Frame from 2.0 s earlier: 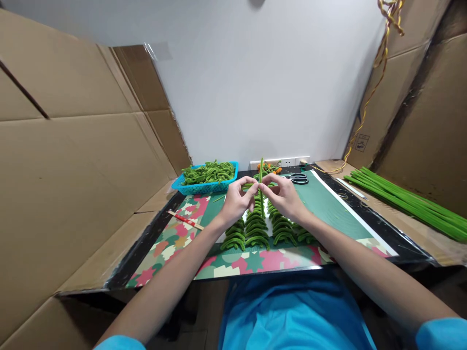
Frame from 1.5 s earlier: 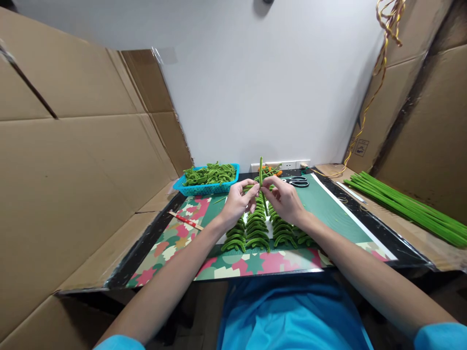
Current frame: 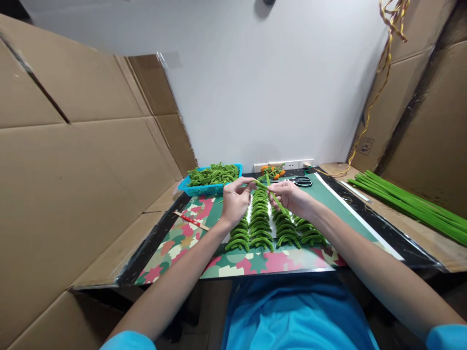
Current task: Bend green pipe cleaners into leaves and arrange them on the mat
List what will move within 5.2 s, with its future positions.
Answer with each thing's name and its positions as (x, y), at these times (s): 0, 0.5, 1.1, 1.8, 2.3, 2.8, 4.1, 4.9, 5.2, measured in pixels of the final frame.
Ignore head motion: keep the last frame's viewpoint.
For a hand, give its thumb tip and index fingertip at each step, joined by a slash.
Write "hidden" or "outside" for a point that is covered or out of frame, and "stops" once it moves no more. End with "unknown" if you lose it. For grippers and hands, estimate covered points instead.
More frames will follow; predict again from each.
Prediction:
green pipe cleaner: (268, 190) (272, 178) (264, 188) (265, 186) (265, 181) (265, 180) (260, 184) stops
left hand: (260, 181)/(257, 185) (269, 190)/(266, 188) (265, 186)/(263, 191) (271, 190)/(266, 194) (268, 186)/(264, 192) (271, 190)/(266, 199) (265, 184)/(262, 191) (267, 186)/(262, 191) (267, 189)/(261, 196)
right hand: (265, 190)/(269, 195) (275, 176)/(275, 178) (260, 196)/(263, 201) (263, 189)/(271, 197) (269, 182)/(265, 183) (268, 179)/(266, 174) (264, 189)/(260, 188) (266, 186)/(264, 182) (266, 189)/(264, 188)

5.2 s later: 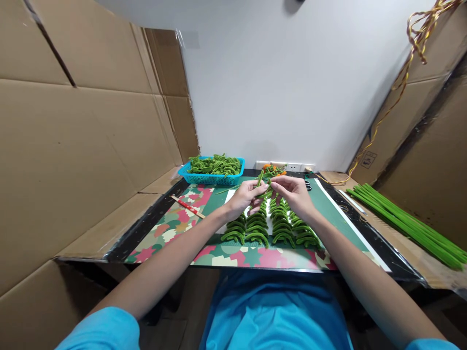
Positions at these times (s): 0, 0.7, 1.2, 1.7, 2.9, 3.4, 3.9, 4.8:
right hand: (270, 185)/(267, 184) (271, 187)/(269, 188) (273, 182)/(271, 186) (270, 186)/(269, 189) (281, 185)/(265, 172) (278, 182)/(265, 181) (273, 186)/(264, 181) (269, 191)/(267, 198)

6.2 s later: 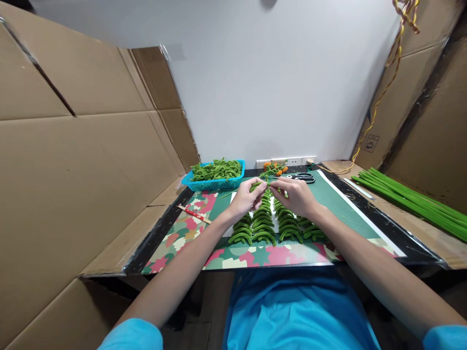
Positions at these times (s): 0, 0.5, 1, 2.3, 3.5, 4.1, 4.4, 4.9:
right hand: (272, 188)/(269, 190) (271, 190)/(269, 193) (272, 190)/(272, 197) (270, 184)/(282, 199) (271, 189)/(265, 181) (270, 194)/(265, 193) (270, 194)/(266, 198) (271, 188)/(275, 197)

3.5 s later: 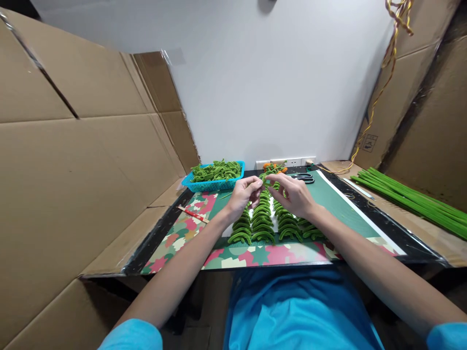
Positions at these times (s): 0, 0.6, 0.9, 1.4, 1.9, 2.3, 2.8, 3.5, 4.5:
left hand: (266, 180)/(260, 189) (269, 190)/(260, 197) (268, 190)/(259, 196) (270, 187)/(266, 196) (269, 185)/(265, 194) (273, 189)/(268, 190) (272, 186)/(267, 196) (273, 195)/(274, 196) (272, 186)/(269, 193)
right hand: (270, 188)/(264, 180) (269, 194)/(264, 193) (268, 193)/(265, 197) (270, 188)/(274, 197) (270, 186)/(275, 196) (268, 180)/(279, 191) (268, 188)/(277, 196) (269, 188)/(285, 193) (270, 186)/(278, 196)

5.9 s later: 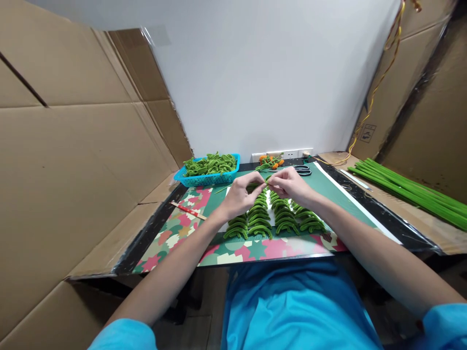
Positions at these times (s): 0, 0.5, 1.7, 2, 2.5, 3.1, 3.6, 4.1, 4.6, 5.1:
left hand: (269, 186)/(265, 189) (266, 177)/(261, 189) (269, 180)/(262, 186) (267, 185)/(267, 188) (272, 180)/(270, 188) stops
right hand: (267, 183)/(275, 191) (267, 181)/(269, 188) (264, 178)/(271, 189) (264, 179)/(274, 187) (270, 167)/(272, 177) (267, 176)/(263, 176) (270, 173)/(262, 174) (270, 173)/(260, 170) (263, 178)/(260, 180) (270, 176)/(260, 167)

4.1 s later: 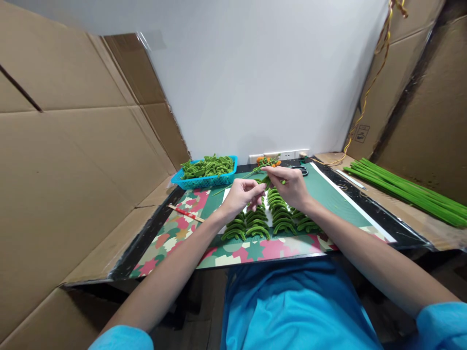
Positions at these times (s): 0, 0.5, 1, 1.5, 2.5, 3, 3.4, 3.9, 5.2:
left hand: (271, 185)/(263, 197) (268, 185)/(261, 197) (269, 183)/(259, 195) (265, 183)/(258, 194) (268, 186)/(257, 193) (269, 189)/(259, 197) (267, 184)/(261, 191) (264, 181)/(253, 188) (267, 186)/(260, 186)
right hand: (268, 174)/(258, 172) (260, 180)/(258, 181) (267, 178)/(257, 169) (265, 180)/(256, 169) (261, 181)/(262, 183) (261, 180)/(264, 185) (262, 177)/(264, 181) (266, 177)/(259, 173) (261, 180)/(258, 180)

